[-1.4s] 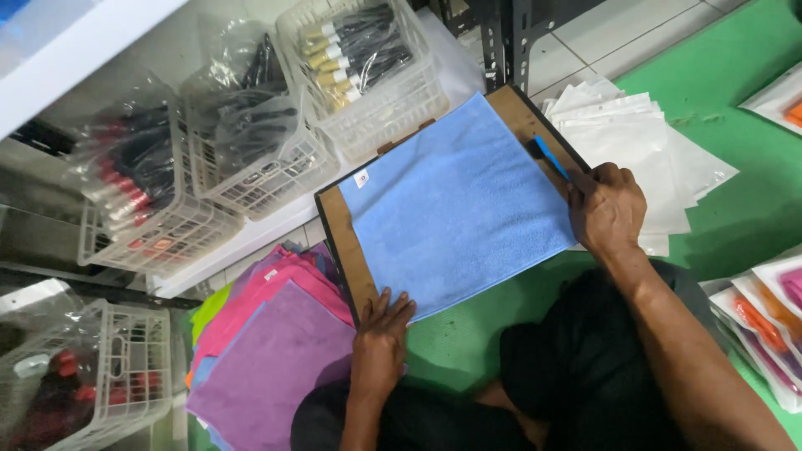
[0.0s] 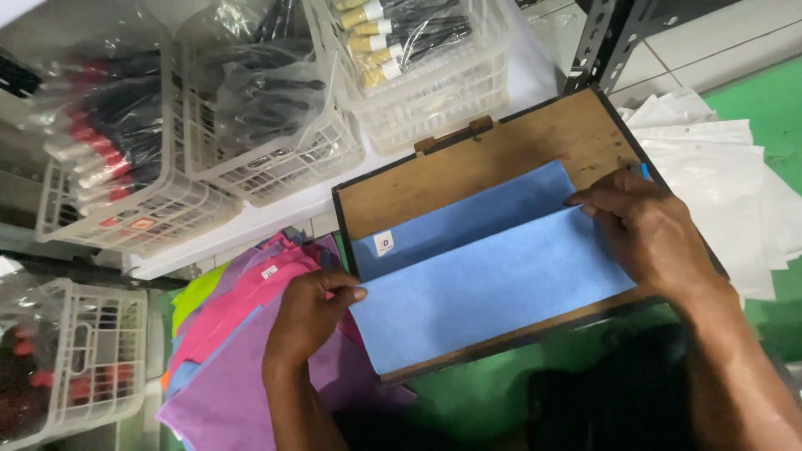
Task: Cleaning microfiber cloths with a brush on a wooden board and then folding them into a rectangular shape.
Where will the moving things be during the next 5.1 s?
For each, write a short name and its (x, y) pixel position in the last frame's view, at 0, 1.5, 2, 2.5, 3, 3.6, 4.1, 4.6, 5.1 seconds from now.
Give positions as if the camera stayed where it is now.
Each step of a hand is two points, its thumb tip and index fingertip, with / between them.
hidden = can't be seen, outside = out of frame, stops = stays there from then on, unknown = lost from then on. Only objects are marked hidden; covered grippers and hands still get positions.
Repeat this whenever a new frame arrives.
light blue microfiber cloth: (482, 276) (472, 249) stops
blue brush with black bristles: (645, 173) (645, 173) (645, 173) (650, 210) (398, 277) (433, 270) (466, 288) (549, 296) (449, 323)
left hand: (358, 299)/(361, 292) (415, 265)/(417, 229) (439, 262)/(430, 224) (400, 269)/(390, 235) (404, 264)/(387, 230) (397, 263)/(380, 230) (408, 262)/(389, 229) (407, 263)/(391, 231) (400, 263)/(387, 229)
right hand: (598, 220)/(578, 205) (479, 267)/(482, 212) (532, 231)/(561, 177) (668, 242)/(678, 239) (443, 285)/(431, 258) (488, 287)/(470, 254) (506, 314)/(493, 282) (578, 339)/(570, 309) (493, 356)/(476, 324)

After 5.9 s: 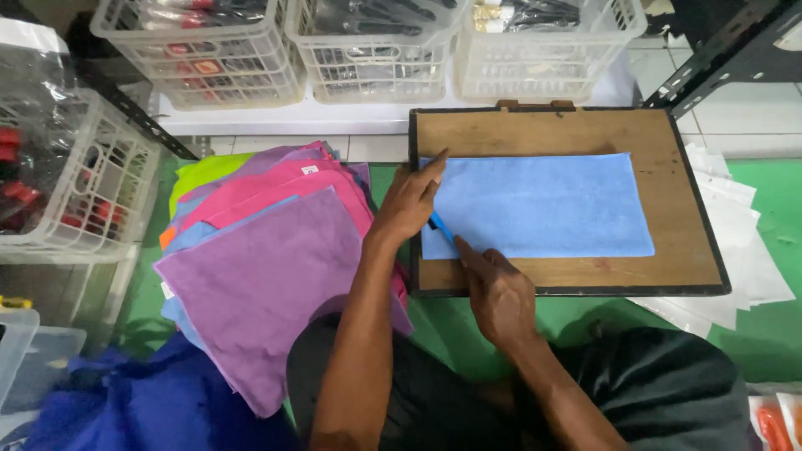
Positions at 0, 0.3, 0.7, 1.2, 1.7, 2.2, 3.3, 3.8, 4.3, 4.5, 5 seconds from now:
light blue microfiber cloth: (536, 207) (536, 207) (536, 207) (536, 207) (534, 202) (515, 194) (506, 200) (506, 200) (506, 203) (505, 203) (499, 204)
blue brush with black bristles: (447, 236) (487, 309) (665, 198) (675, 216) stops
left hand: (435, 182)/(447, 152) (436, 195)/(451, 163) (487, 213)/(497, 183) (541, 235)/(553, 208) (537, 239)/(559, 212) (549, 223)/(568, 182) (569, 194)/(582, 158) (565, 191)/(573, 159) (587, 162)/(551, 166) (564, 166)/(534, 157) (533, 164)/(523, 160)
right hand: (473, 271)/(461, 242) (523, 363)/(517, 319) (669, 231)/(673, 212) (631, 232)/(654, 225) (617, 238)/(648, 218) (595, 226)/(588, 202) (602, 231)/(591, 207) (594, 230)/(615, 220) (587, 231)/(603, 220) (584, 231)/(603, 205) (575, 232)/(566, 207)

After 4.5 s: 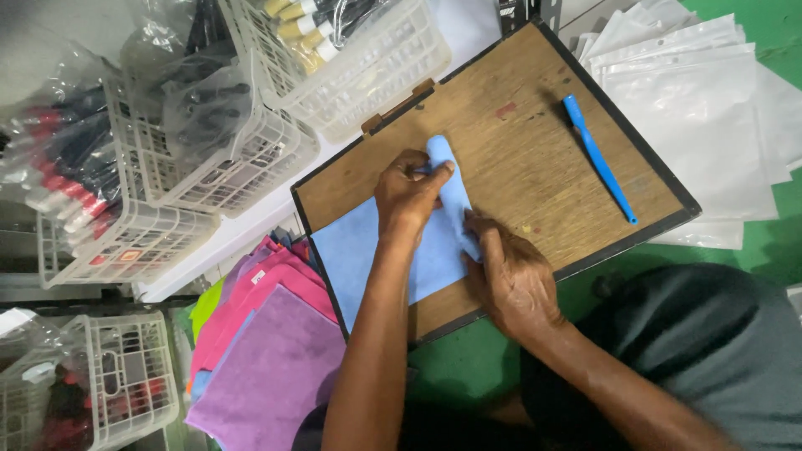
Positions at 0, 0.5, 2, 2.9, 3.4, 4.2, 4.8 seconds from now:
light blue microfiber cloth: (395, 244) (395, 244) (389, 245) (402, 244) (433, 250) (428, 251) (441, 239)
left hand: (449, 165)/(426, 163) (424, 173)/(417, 171) (351, 222)/(342, 212) (349, 225)/(339, 215) (387, 280)/(371, 254) (383, 309)/(377, 266) (396, 258)/(377, 239)
right hand: (469, 254)/(465, 224) (462, 257)/(436, 237) (420, 237)/(413, 194) (471, 240)/(508, 227) (490, 193)/(501, 170) (466, 303)/(468, 298) (471, 279)/(479, 270)

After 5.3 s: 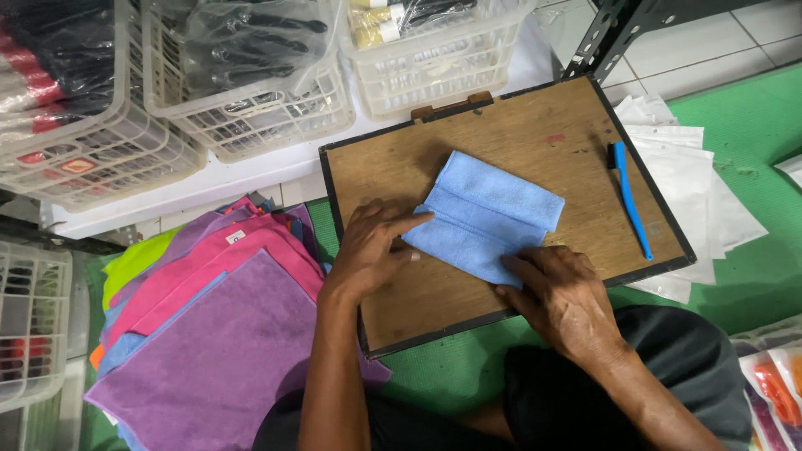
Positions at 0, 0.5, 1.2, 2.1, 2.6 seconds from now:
light blue microfiber cloth: (486, 218) (496, 203) (500, 191) (502, 218) (498, 219)
left hand: (420, 261)/(433, 215) (444, 226)/(443, 210) (464, 167)/(456, 153) (453, 208)/(454, 189) (450, 205)/(457, 186)
right hand: (502, 289)/(505, 262) (532, 254)/(532, 241) (549, 193)/(545, 180) (544, 192)/(534, 184) (491, 256)/(514, 174)

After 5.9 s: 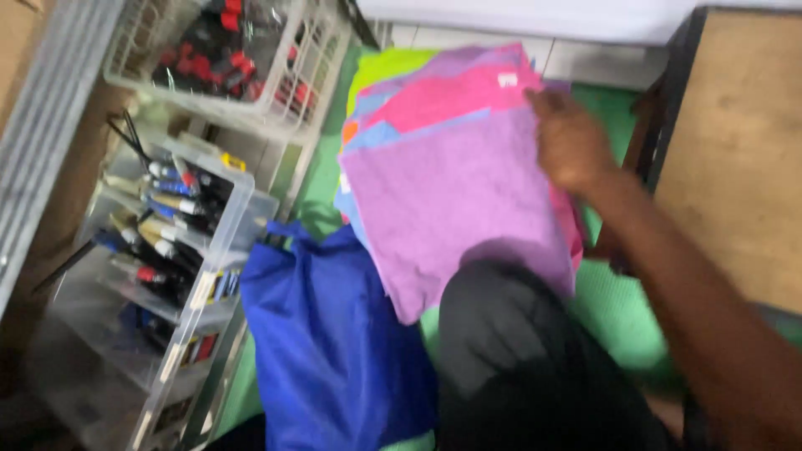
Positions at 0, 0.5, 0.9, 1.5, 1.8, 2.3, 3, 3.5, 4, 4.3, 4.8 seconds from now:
purple microfiber cloth: (451, 207) (472, 210) (609, 212) hidden outside outside outside outside stops
left hand: outside (513, 173)/(499, 114) (495, 190)/(478, 174) unknown
right hand: (548, 129)/(542, 97) (522, 153)/(507, 145) outside unknown

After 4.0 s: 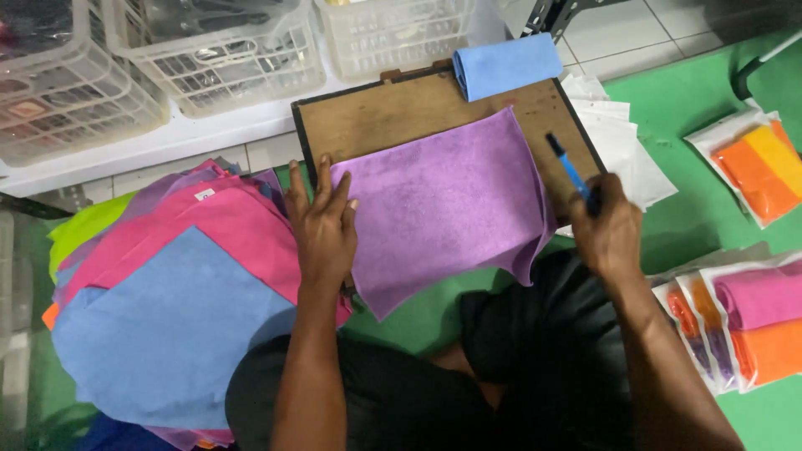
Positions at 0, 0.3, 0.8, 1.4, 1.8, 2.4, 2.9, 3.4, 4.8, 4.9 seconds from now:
blue brush with black bristles: (575, 177) (554, 237) (555, 219) (595, 189) (422, 205) (338, 173) (468, 126) (386, 163) (587, 112) (569, 105)
left hand: (357, 204)/(352, 174) (361, 206)/(351, 171) (358, 204)/(351, 170) (352, 208)/(351, 172) (349, 207)/(344, 169) (346, 197)/(327, 161) (342, 202)/(336, 163) (345, 199)/(334, 169) (346, 185)/(332, 157) (341, 180)/(330, 153)
right hand: (572, 203)/(585, 195) (559, 246)/(575, 241) (556, 230)/(573, 219) (586, 208)/(597, 192) (450, 231)/(439, 199) (377, 200)/(364, 180) (486, 168)/(481, 158) (428, 194)/(421, 199) (570, 153)/(570, 136) (556, 138)/(561, 118)

